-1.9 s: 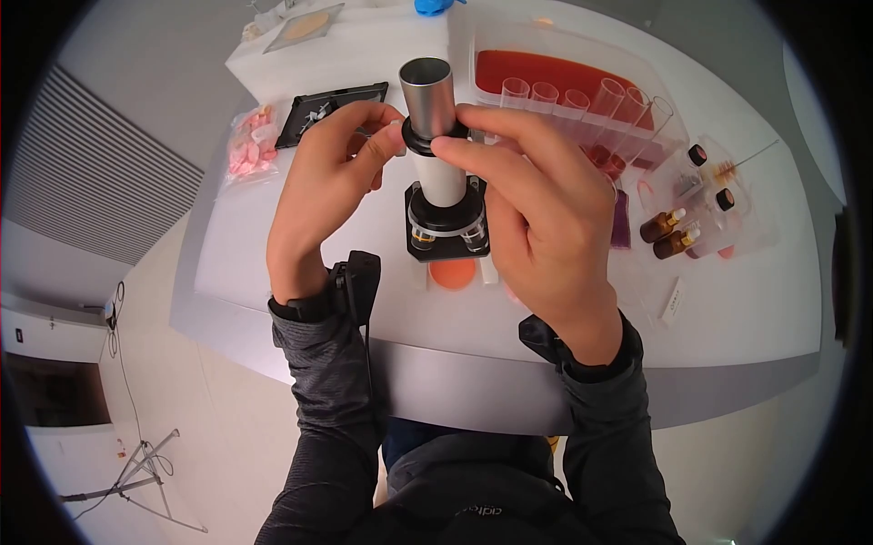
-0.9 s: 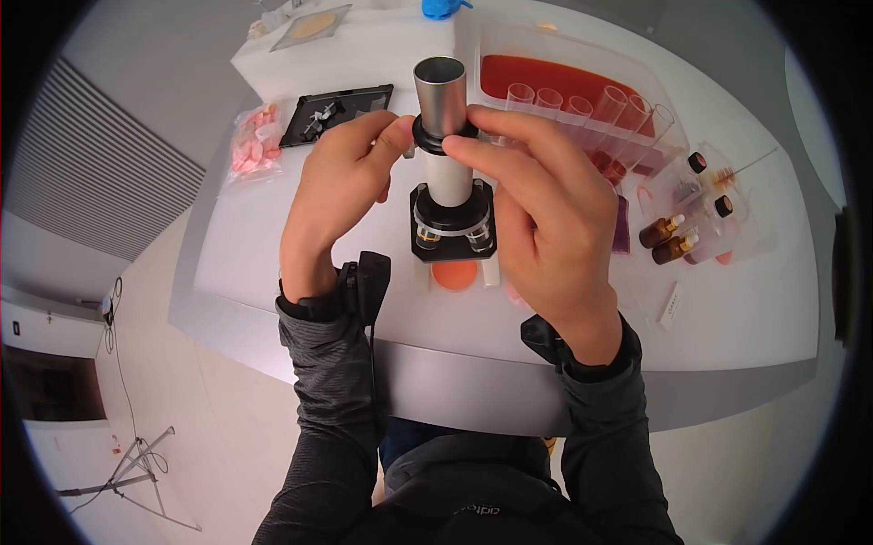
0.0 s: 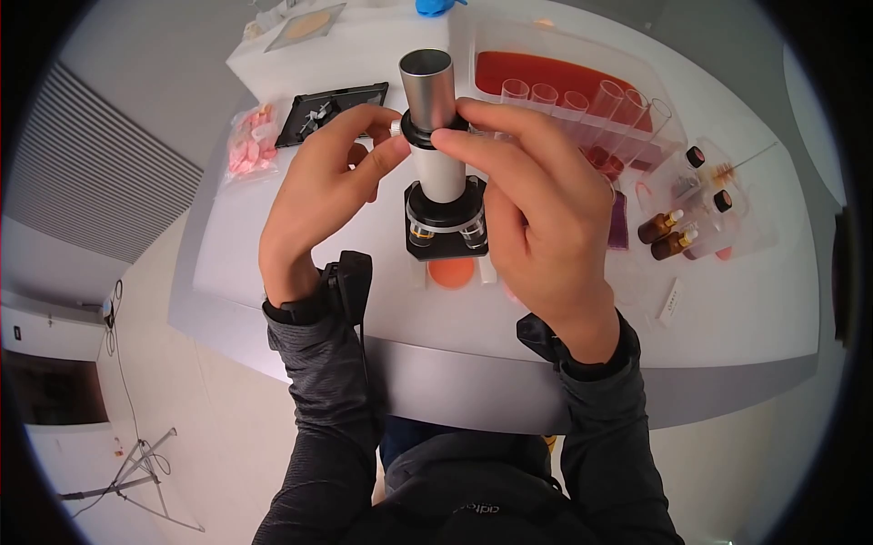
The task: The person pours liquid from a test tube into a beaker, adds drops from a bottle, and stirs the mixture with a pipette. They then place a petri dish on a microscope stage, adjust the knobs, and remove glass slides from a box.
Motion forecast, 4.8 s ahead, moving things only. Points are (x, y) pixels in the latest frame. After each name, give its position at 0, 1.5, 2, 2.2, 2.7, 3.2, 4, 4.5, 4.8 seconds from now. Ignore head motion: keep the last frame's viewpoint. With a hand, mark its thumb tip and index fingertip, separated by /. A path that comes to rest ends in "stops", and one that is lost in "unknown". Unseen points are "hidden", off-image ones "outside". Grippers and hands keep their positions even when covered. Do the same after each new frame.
left hand: (407, 133)/(399, 137) (407, 127)/(403, 144) (405, 126)/(407, 142) (406, 128)/(407, 146) (407, 136)/(403, 137) (407, 137)/(410, 106) (433, 178)/(418, 119) stops
right hand: (489, 176)/(456, 143) (512, 164)/(456, 130) (495, 176)/(458, 132) (513, 160)/(457, 123) (509, 156)/(456, 124) (495, 165)/(494, 98) (428, 238)/(454, 161) (442, 253)/(476, 156) (425, 255)/(474, 162)

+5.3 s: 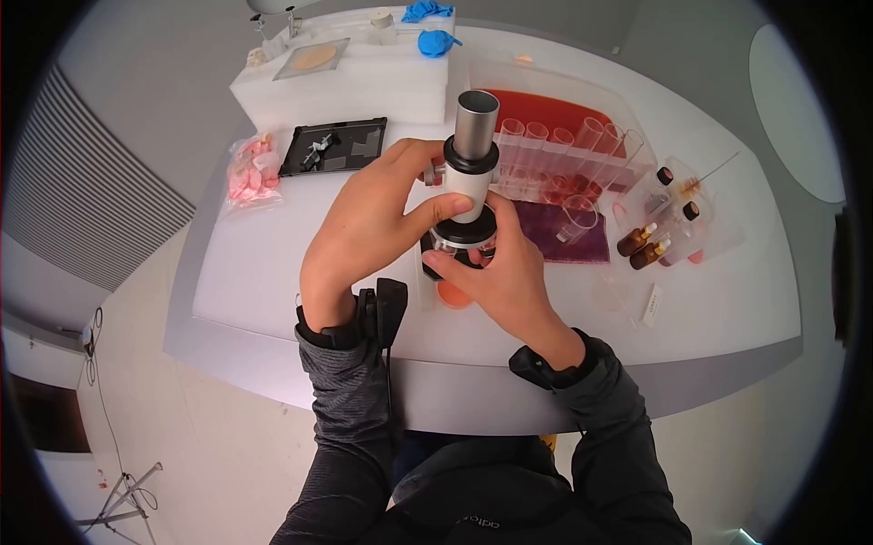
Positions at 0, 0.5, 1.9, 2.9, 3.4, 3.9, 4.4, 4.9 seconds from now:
left hand: (467, 204)/(447, 153) (466, 205)/(448, 152) (449, 201)/(435, 154) (430, 174)/(429, 159) stops
right hand: (428, 260)/(475, 198) (430, 258)/(472, 200) (497, 176)/(498, 153) (502, 187)/(506, 174) (511, 195)/(502, 167) (521, 204)/(485, 168) stops

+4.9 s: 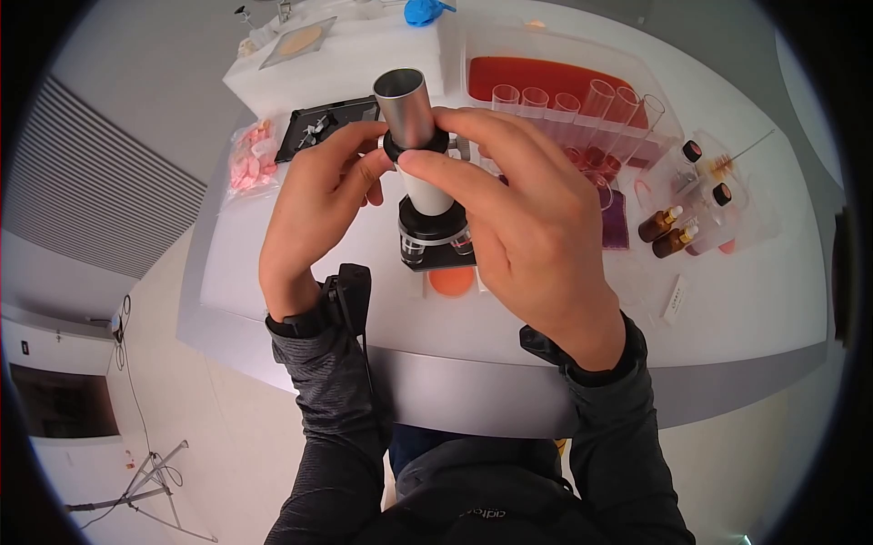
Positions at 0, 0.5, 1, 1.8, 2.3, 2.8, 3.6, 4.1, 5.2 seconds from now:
left hand: (389, 160)/(389, 139) (395, 173)/(382, 134) (384, 136)/(388, 159) (386, 150)/(381, 171) (389, 161)/(389, 167) (390, 167)/(383, 160) (391, 171)/(380, 158) (385, 149)/(381, 184) (391, 168)/(380, 155)
right hand: (486, 189)/(421, 154) (484, 190)/(423, 154) (482, 192)/(424, 156) (470, 190)/(420, 165) stops

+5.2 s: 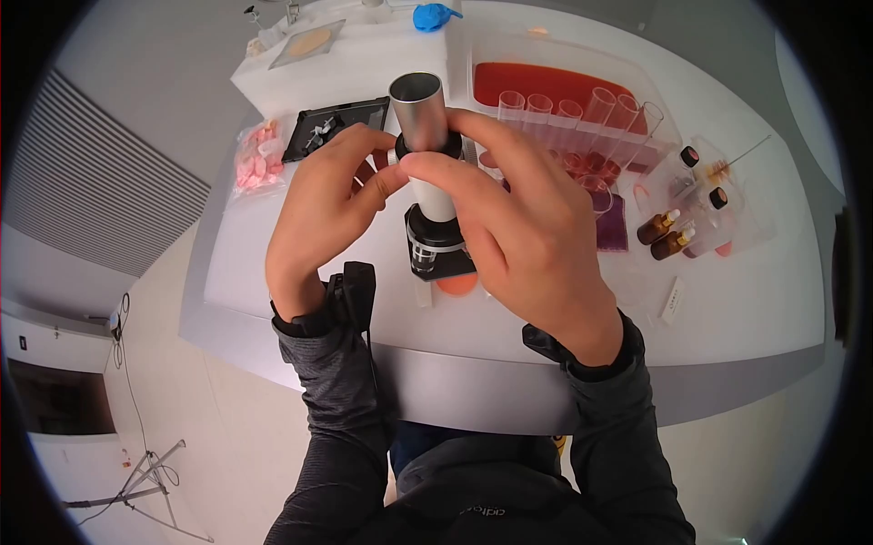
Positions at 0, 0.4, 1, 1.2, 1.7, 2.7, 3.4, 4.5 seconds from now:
left hand: (404, 168)/(393, 156) (404, 163)/(396, 161) (408, 163)/(399, 162) (408, 163)/(398, 165) (407, 163)/(398, 163) (406, 165)/(396, 163) (405, 164)/(395, 162) (400, 154)/(396, 177)
right hand: (480, 187)/(423, 156) (492, 168)/(470, 118) (431, 248)/(465, 127) (430, 261)/(456, 137) (437, 259)/(452, 147) (423, 268)/(459, 138) (418, 265)/(457, 148) (479, 198)/(449, 134)

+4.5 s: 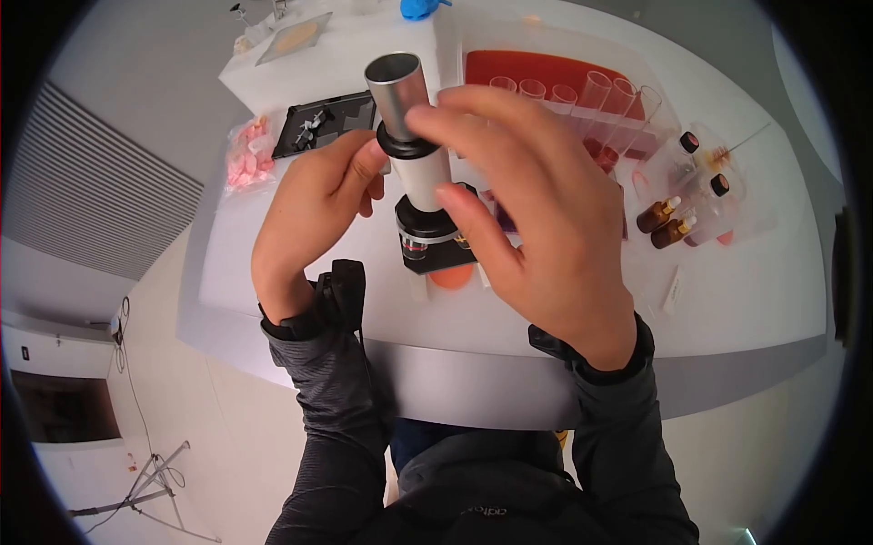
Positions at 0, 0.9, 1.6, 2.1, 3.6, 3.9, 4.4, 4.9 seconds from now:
left hand: (385, 145)/(382, 169) (389, 156)/(389, 159) (387, 164)/(384, 146) (386, 168)/(382, 143) (387, 169)/(382, 142) (384, 163)/(385, 145) (385, 170)/(383, 142) (392, 173)/(387, 146)
right hand: (466, 188)/(429, 120) (489, 181)/(410, 149) (483, 188)/(414, 152) (487, 189)/(413, 153) (460, 202)/(424, 166) (466, 195)/(412, 162) (436, 189)/(396, 154) (435, 185)/(396, 157)

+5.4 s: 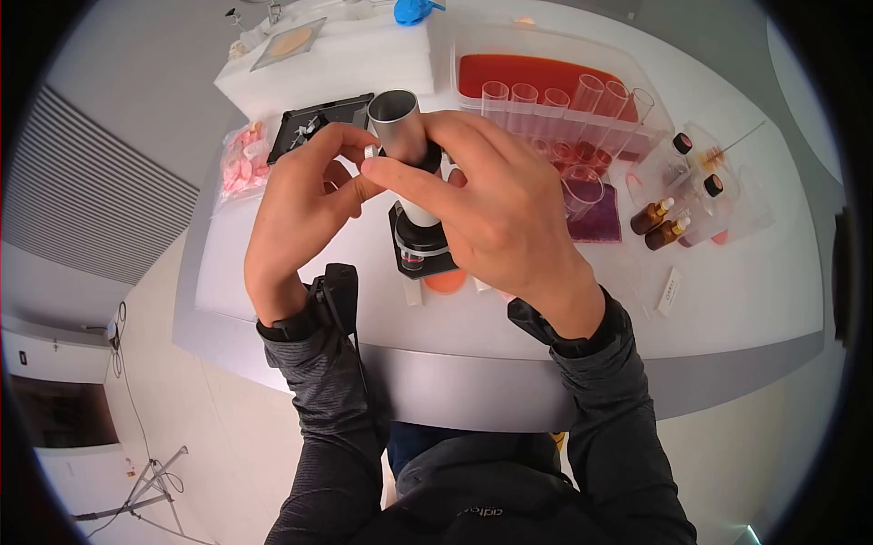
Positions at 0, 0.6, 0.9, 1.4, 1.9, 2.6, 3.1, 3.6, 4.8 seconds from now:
left hand: (382, 175)/(368, 150) (381, 167)/(369, 154) (378, 166)/(371, 160) (381, 169)/(374, 158) (383, 169)/(372, 156) (382, 166)/(375, 155) (383, 166)/(374, 158) stops
right hand: (429, 198)/(386, 166) (425, 199)/(386, 165) (445, 179)/(382, 159) (426, 202)/(385, 163) (442, 178)/(383, 158) (425, 197)/(380, 161) (425, 194)/(381, 159) (429, 190)/(379, 156) (437, 175)/(374, 147)

